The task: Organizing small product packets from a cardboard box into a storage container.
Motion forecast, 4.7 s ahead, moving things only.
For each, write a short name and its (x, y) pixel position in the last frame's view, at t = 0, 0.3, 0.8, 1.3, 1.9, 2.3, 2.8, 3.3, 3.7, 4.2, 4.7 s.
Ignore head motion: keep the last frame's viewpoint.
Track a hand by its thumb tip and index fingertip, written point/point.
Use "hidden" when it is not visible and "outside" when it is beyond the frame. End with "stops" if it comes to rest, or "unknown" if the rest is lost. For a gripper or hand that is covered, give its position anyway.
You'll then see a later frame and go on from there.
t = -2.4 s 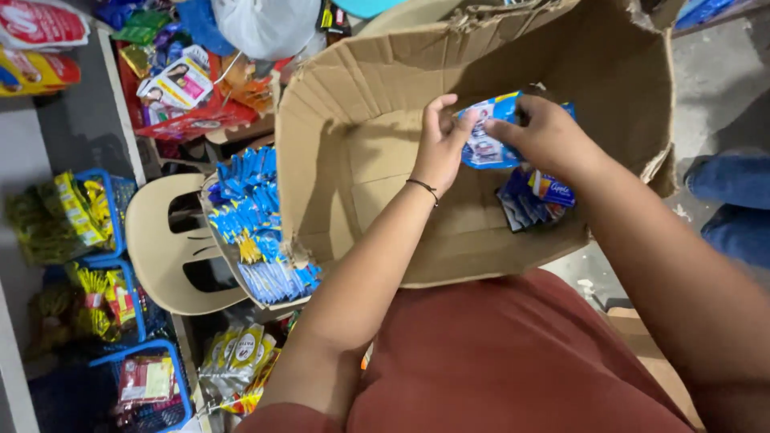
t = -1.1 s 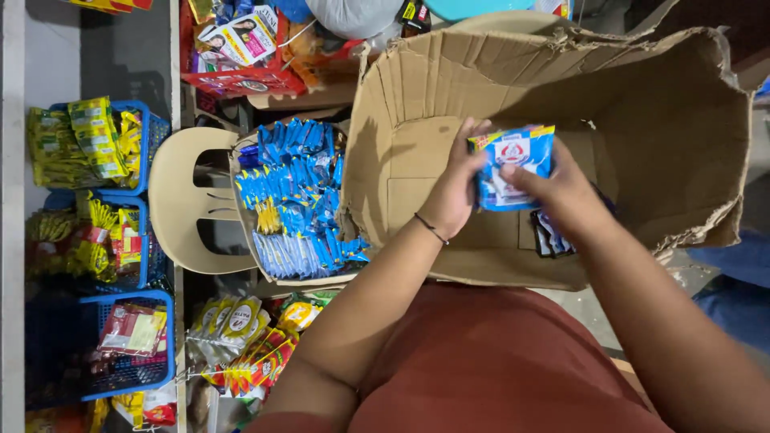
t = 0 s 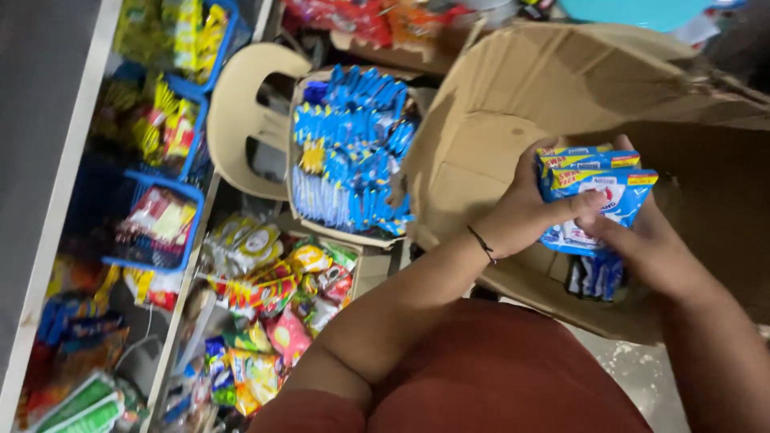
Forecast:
small stack of light blue milk sachets: (592, 202) (421, 154) (306, 127) (375, 137) (360, 116) (335, 97) hidden hidden hidden hidden hidden
bunch of dark blue and black sachets: (597, 275) (597, 275) (597, 275) (597, 275) (597, 275) (597, 275) (597, 275) (563, 233) (554, 216) (552, 214) (546, 211)
left hand: (594, 199)/(557, 144) (427, 156)/(398, 116) (325, 139)/(293, 116) (378, 152)/(368, 124) (365, 142)/(358, 116) (370, 138)/(373, 122) (514, 209)/(523, 190) (558, 236)/(534, 224) (549, 209)/(524, 206) (549, 201)/(527, 217) (545, 194)/(545, 195)
right hand: (587, 219)/(624, 144) (445, 173)/(498, 103) (328, 146)/(342, 126) (393, 159)/(411, 145) (350, 154)/(384, 143) (506, 161)/(512, 153) (598, 240)/(570, 219) (582, 221)/(598, 215) (576, 202)/(589, 215) (577, 181)/(560, 198) (550, 207)/(567, 196)

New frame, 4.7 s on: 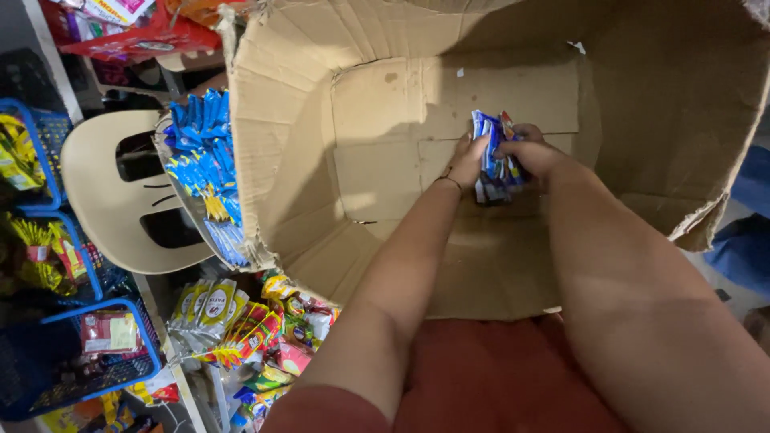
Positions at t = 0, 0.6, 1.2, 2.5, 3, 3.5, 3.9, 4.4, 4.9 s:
bunch of dark blue and black sachets: (497, 156) (400, 75) (160, 228) (233, 193) (247, 185) (229, 205) (223, 197) stops
left hand: (489, 136)/(491, 133) (390, 96)/(359, 62) (139, 257)/(130, 236) (212, 211)/(202, 201) (236, 201)/(224, 192) (211, 230)/(192, 217) (212, 246)/(211, 240) (217, 270)/(215, 246) (260, 191)/(244, 151)
right hand: (498, 153)/(513, 128) (424, 103)/(432, 24) (186, 253)/(195, 211) (255, 205)/(267, 194) (254, 200)/(265, 193) (268, 215)/(266, 207) (265, 229)/(268, 227) (411, 236)/(419, 243) (687, 155)/(688, 143)

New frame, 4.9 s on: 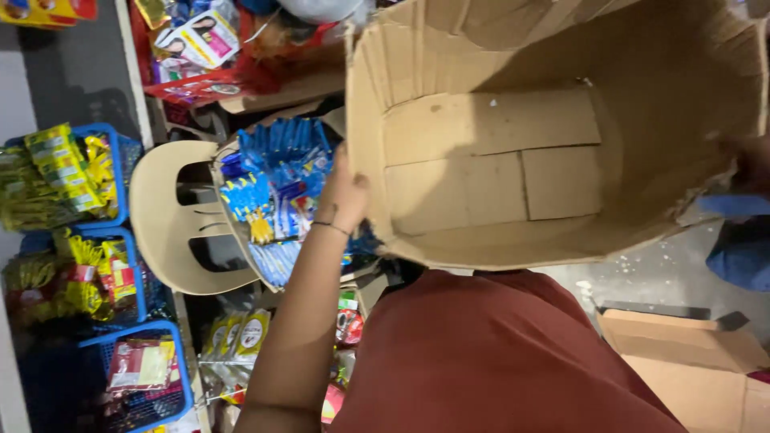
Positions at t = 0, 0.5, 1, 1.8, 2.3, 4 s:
large worn cardboard box: (529, 138) (513, 133) (509, 135) (510, 133) (516, 135) (517, 125)
left hand: (367, 176)/(351, 143) (353, 173)/(338, 142) (356, 164)/(344, 134) (370, 162)/(356, 129) (366, 176)/(351, 146) (322, 209)/(324, 203)
right hand: (728, 143)/(726, 134) (720, 148)/(712, 119) (719, 139)/(713, 115) (714, 137)/(707, 116) (727, 135)/(717, 113) (675, 115)/(681, 122)

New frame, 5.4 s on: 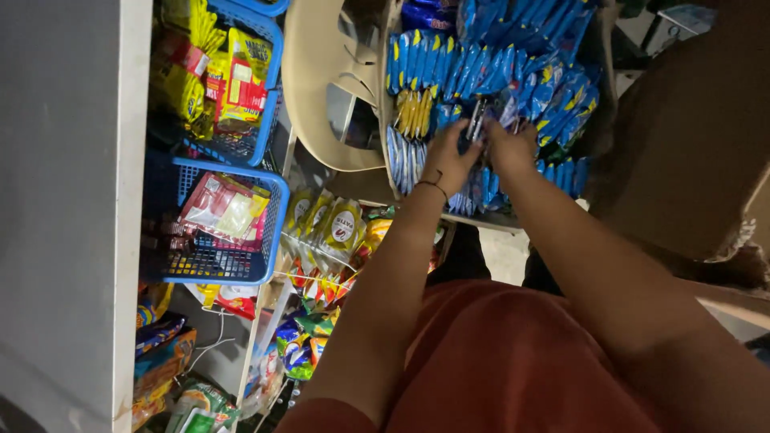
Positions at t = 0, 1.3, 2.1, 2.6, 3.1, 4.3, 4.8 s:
bunch of dark blue and black sachets: (496, 118) outside (757, 64) (747, 65) (731, 69) (738, 66) outside
left hand: (478, 143)/(465, 121) outside (769, 73)/(726, 48) (751, 67)/(731, 66) (743, 93)/(727, 58) (761, 96)/(740, 62) outside
right hand: (489, 121)/(512, 121) outside (761, 85)/(764, 75) (738, 94)/(744, 82) (718, 84)/(744, 86) (741, 91)/(736, 87) outside

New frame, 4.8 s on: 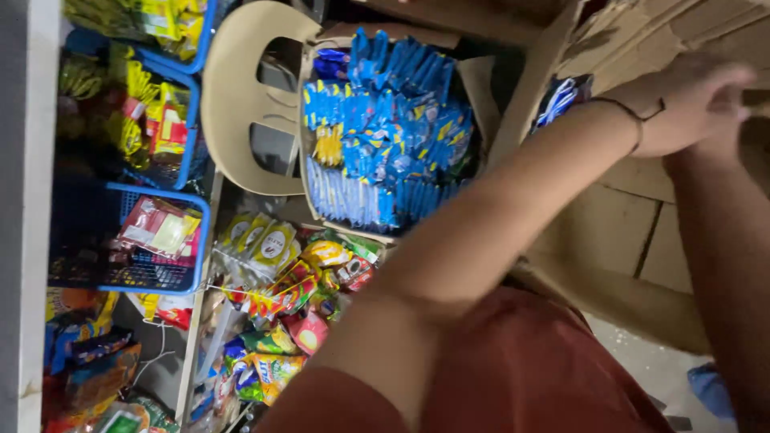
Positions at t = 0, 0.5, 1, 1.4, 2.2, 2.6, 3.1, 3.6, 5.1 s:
long stack of light blue milk sachets: (421, 200) (421, 200) (421, 200) (386, 193) (367, 154) (355, 164) (361, 166) (344, 167) (353, 167)
left hand: (722, 108)/(728, 70) (386, 188)/(388, 180) (388, 219)/(393, 212) (387, 189)/(382, 178) (356, 175)/(362, 174) (323, 196)/(334, 154) (330, 162)/(342, 156) (322, 202)/(328, 158) (294, 157)/(330, 136)
right hand: (695, 80)/(691, 65) (418, 225)/(415, 222) (441, 220)/(454, 210) (364, 226)/(370, 219) (324, 165)/(318, 155) (356, 147)/(349, 139) (371, 169)/(364, 167) (331, 172)/(362, 141) (334, 185)/(351, 147)

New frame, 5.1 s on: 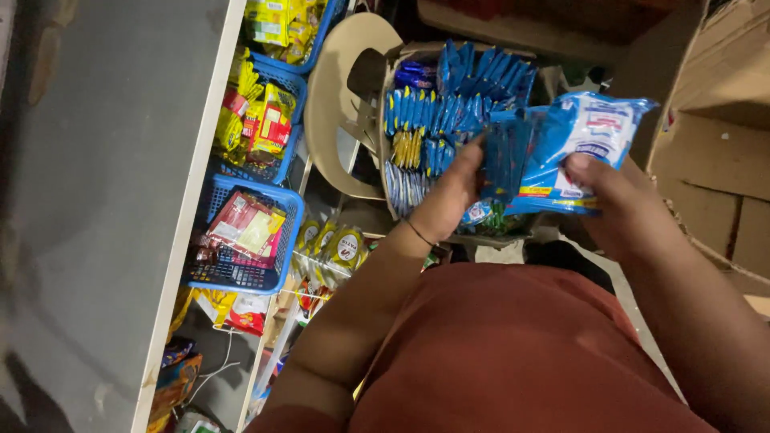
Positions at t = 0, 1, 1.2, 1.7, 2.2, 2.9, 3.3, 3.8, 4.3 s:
long stack of light blue milk sachets: (559, 156) (561, 153) (567, 168) (600, 162) (592, 164) (710, 149) outside (705, 144) (716, 126)
left hand: (476, 150)/(500, 134) (470, 149)/(492, 142) (494, 172)/(498, 146) (467, 203)/(503, 169) (463, 161)/(470, 157) (643, 148)/(604, 102) outside (728, 135)/(685, 99) (705, 153)/(694, 106)
right hand: (576, 166)/(557, 138) (600, 162)/(569, 126) (613, 165)/(560, 126) (636, 171)/(617, 178) (625, 153)/(590, 148) outside outside (726, 162)/(723, 165) (745, 141)/(762, 138)

